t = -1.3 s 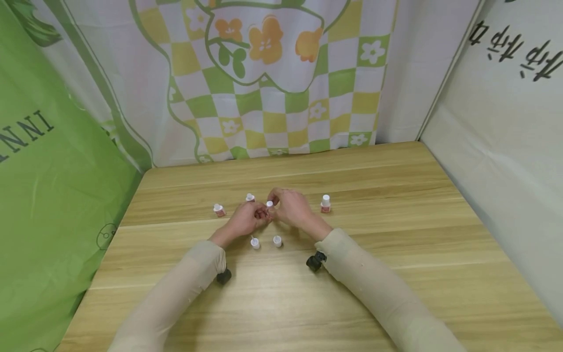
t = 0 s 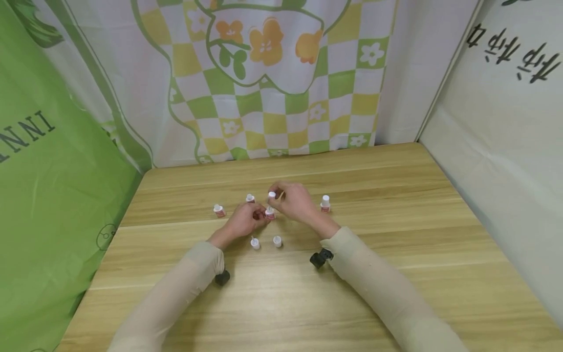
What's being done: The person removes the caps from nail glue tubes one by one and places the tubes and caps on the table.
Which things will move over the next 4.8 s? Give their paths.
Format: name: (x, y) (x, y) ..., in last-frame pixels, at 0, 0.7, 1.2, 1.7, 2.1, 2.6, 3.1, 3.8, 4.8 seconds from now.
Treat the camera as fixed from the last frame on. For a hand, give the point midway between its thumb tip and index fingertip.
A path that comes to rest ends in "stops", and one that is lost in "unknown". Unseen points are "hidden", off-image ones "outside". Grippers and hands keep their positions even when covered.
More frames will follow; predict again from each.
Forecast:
small pink nail glue bottle: (270, 214) (266, 215) (266, 215) (263, 215) (258, 214) (254, 214) (249, 213) stops
white cap with brush: (272, 196) (279, 199) (286, 206) (289, 213) (291, 216) (291, 224) (291, 232) (293, 235) (293, 236)
left hand: (272, 218) (267, 219) (268, 218) (265, 219) (260, 219) (256, 219) (252, 218) (250, 219) (250, 226)
right hand: (273, 197) (281, 201) (287, 206) (288, 212) (289, 215) (292, 224) (295, 232) (297, 235) (303, 219)

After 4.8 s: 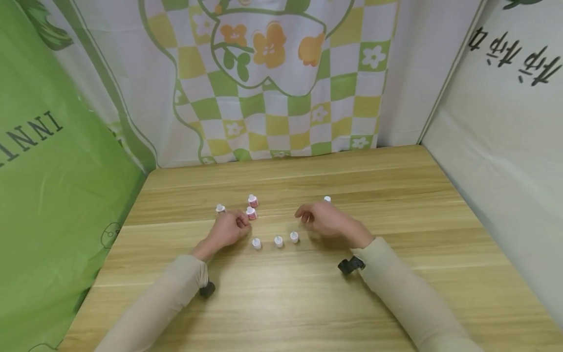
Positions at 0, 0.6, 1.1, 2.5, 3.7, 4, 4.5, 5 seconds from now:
small pink nail glue bottle: (327, 207) (327, 207) (327, 207) (307, 212) (296, 214) (292, 214) (283, 217) (280, 218)
white cap with brush: (327, 199) hidden hidden (306, 204) (295, 205) (291, 206) (281, 208) (278, 209)
left hand: (252, 226) (257, 228) (261, 227) (268, 224) (263, 221) (262, 220) (266, 223) (270, 224)
right hand: (304, 219) (320, 196) (326, 194) (309, 206) (297, 207) (294, 207) (285, 211) (281, 211)

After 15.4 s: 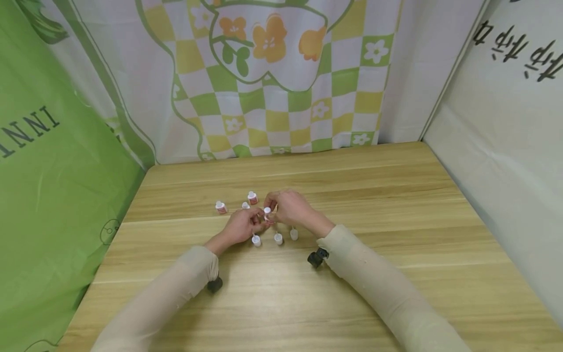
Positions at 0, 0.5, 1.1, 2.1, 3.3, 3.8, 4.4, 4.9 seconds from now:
white cap with brush: (267, 210) (267, 210) (267, 211) (267, 211) (267, 211) (267, 207) (276, 195) (290, 196)
right hand: (273, 212) (273, 212) (273, 212) (272, 212) (272, 212) (271, 208) (277, 197) (293, 196)

